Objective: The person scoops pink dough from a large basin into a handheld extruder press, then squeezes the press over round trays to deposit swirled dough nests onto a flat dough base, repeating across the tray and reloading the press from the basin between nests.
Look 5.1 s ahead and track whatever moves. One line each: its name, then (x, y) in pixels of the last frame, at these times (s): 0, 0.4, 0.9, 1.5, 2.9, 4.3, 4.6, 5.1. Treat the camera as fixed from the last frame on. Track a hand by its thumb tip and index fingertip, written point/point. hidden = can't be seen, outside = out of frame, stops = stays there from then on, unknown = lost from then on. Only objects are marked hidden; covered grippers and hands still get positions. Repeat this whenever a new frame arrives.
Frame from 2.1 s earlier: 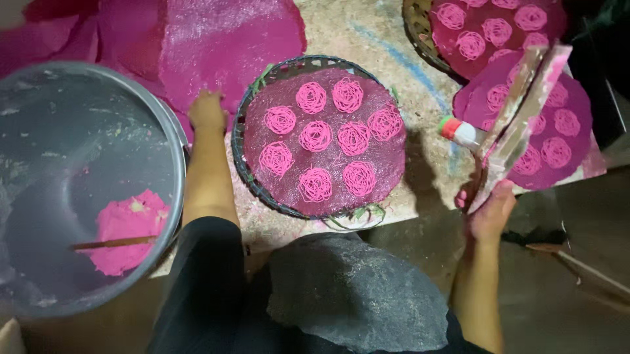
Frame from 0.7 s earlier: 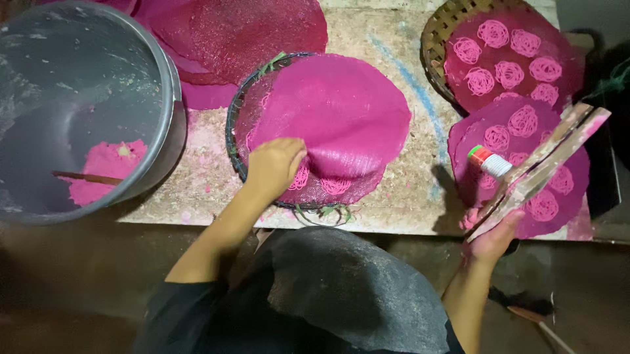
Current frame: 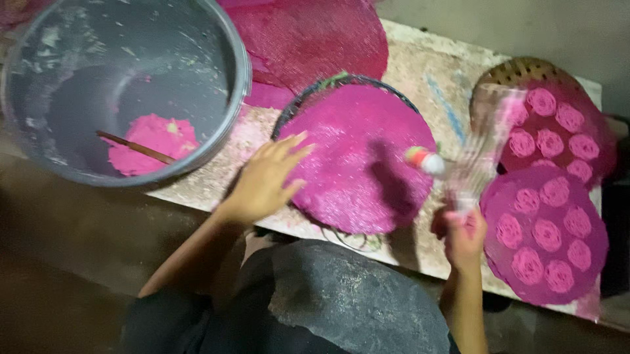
wooden dough extruder press: (474, 162) (210, 204) (141, 140) (78, 87) (91, 81) (93, 66) (125, 92) (119, 85)
round pink mesh sheet: (356, 157) (406, 151) stops
thin wooden spatula: (135, 148) (135, 148) (157, 149) (177, 150) (126, 72) (102, 71) (124, 73) (132, 73)
left hand: (301, 182)/(307, 144) (225, 193)/(249, 173) (99, 141)/(126, 136) (103, 112)/(78, 88) (108, 107)/(66, 60) (93, 93)/(54, 48) (132, 115)/(121, 80) (116, 104)/(101, 74)
right hand: (446, 208)/(442, 201) (252, 178)/(250, 148) (219, 118)/(219, 112) (211, 162)/(220, 160) (164, 69)/(168, 75) (120, 74)/(128, 70) (115, 91)/(116, 90) (116, 88)/(123, 81)

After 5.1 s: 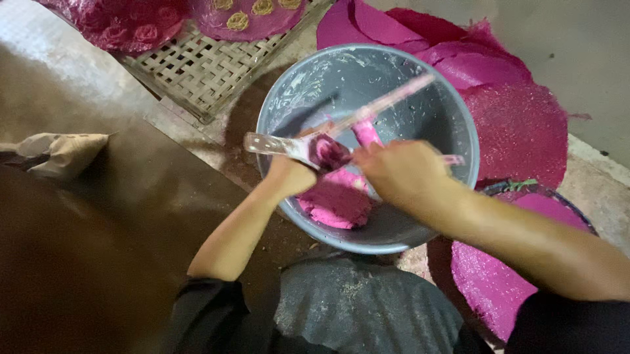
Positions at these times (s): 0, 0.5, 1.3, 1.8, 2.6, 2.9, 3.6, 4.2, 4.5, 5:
wooden dough extruder press: (335, 141) (384, 146) (350, 158) (356, 152) (580, 313) (551, 284) (534, 278) (536, 271) (551, 271) (562, 251)
thin wooden spatula: (399, 159) hidden hidden hidden (355, 187) stops
left hand: (325, 156)/(324, 128) (345, 190)/(358, 171) (349, 173)/(341, 155) (355, 185)/(356, 149) (542, 244)/(571, 226) (501, 209)/(522, 213) (482, 195)/(502, 205) (475, 221)/(489, 236) (476, 261)/(483, 240) (511, 170)/(534, 187)
right hand: (378, 166)/(379, 158) (452, 115)/(396, 85) (383, 170)/(401, 120) (415, 186)/(393, 148) outside/(589, 351) (593, 325)/(559, 329) (577, 313)/(552, 337) (586, 308)/(550, 310) (603, 316)/(556, 319) (596, 282)/(561, 298)

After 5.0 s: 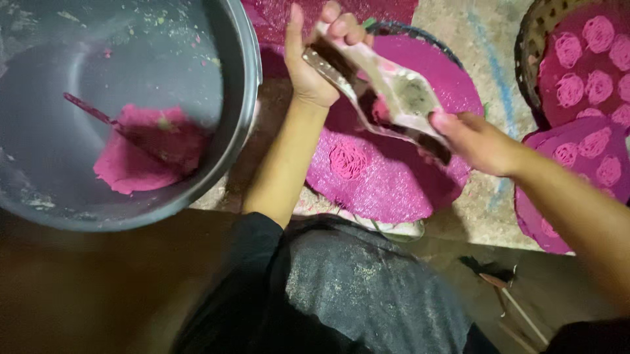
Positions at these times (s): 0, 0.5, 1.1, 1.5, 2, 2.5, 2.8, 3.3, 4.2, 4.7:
wooden dough extruder press: (392, 96) (379, 79) (384, 69) (388, 59) (406, 67) (405, 46) (399, 49) (407, 39) (399, 102) (399, 104)
left hand: (288, 9)/(324, 24) (281, 0)/(309, 14) outside/(354, 19) (325, 61)/(337, 52) outside outside outside (364, 1)/(389, 27) (326, 22)/(345, 51) (331, 26)/(347, 50)
right hand: (435, 117)/(421, 144) (414, 103)/(414, 128) (427, 89)/(415, 108) (428, 84)/(416, 104) (451, 83)/(429, 123) (440, 61)/(437, 89) (434, 62)/(430, 92) (442, 52)/(436, 75) (435, 125)/(435, 142) (434, 125)/(432, 141)

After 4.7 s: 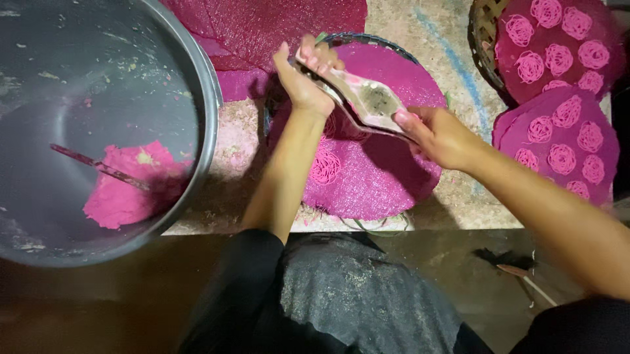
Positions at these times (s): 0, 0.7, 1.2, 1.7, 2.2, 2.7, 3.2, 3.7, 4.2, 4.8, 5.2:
wooden dough extruder press: (364, 101) (379, 76) (283, 107) (101, 260) (29, 175) outside outside outside outside outside outside
thin wooden spatula: (101, 167) (101, 167) (101, 167) (101, 167) (101, 167) (101, 167) (101, 167) (177, 147) (160, 139) (155, 120) (139, 148)
left hand: (288, 41)/(307, 60) (332, 62)/(358, 80) (321, 121)/(318, 80) (124, 238)/(133, 227) (29, 216)/(79, 184) (2, 154)/outside (17, 136)/outside (7, 146)/outside (9, 147)/outside outside outside
right hand: (400, 115)/(405, 132) (417, 95)/(420, 110) (364, 150)/(358, 108) (178, 236)/(189, 213) (82, 87)/(48, 80) outside outside (169, 144)/(166, 131) (173, 147)/(175, 129) (171, 114)/(173, 114) (162, 152)/(153, 148)

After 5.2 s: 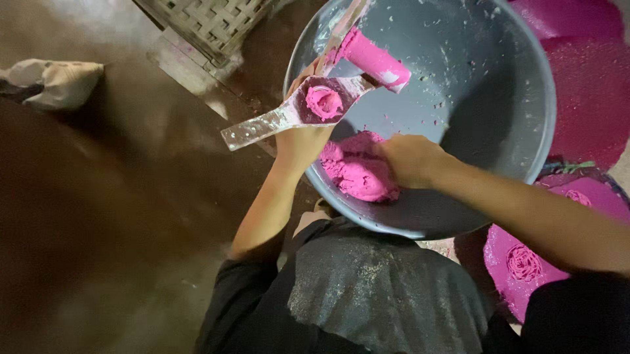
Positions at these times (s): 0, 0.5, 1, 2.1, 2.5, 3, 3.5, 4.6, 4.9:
wooden dough extruder press: (330, 87) (375, 109) (363, 104) (339, 59) (376, 109) (374, 110) (367, 107) (375, 98) (266, 19)
thin wooden spatula: (374, 152) (442, 129) (446, 127) (378, 131) (433, 126) (446, 139) (468, 124) (434, 126) (410, 121)
left hand: (342, 103)/(324, 67) (372, 134)/(378, 88) (360, 127)/(364, 88) (342, 91)/(323, 31) (377, 140)/(382, 92) (371, 139)/(385, 94) (366, 133)/(374, 87) (363, 107)/(371, 63) (297, 68)/(293, 50)
right hand: (392, 170)/(380, 158) (468, 140)/(459, 127) (491, 152)/(484, 143) (403, 152)/(396, 127) (406, 147)/(406, 135) (400, 152)/(403, 136) (445, 144)/(431, 137) (407, 134)/(406, 123) (442, 154)/(421, 116)

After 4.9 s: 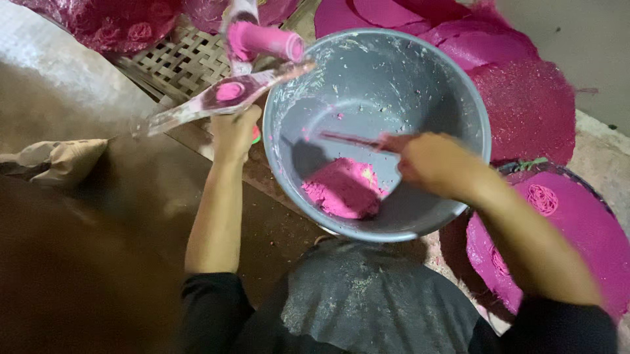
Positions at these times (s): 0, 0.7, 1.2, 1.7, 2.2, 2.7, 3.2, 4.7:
wooden dough extruder press: (236, 77) (348, 150) (324, 162) (438, 205) (626, 316) outside (578, 322) (590, 336)
thin wooden spatula: (369, 143) hidden hidden (321, 180) stops
left hand: (267, 111)/(262, 98) (354, 171)/(351, 138) (343, 181)/(351, 154) (446, 235)/(447, 179) (443, 240)/(433, 209) (597, 278)/outside (511, 226)/(535, 237) (550, 248)/(595, 249)
right hand: (394, 162)/(371, 134) (396, 167)/(417, 129) (351, 187)/(356, 137) (498, 311)/(483, 253) outside/(609, 350) outside outside outside

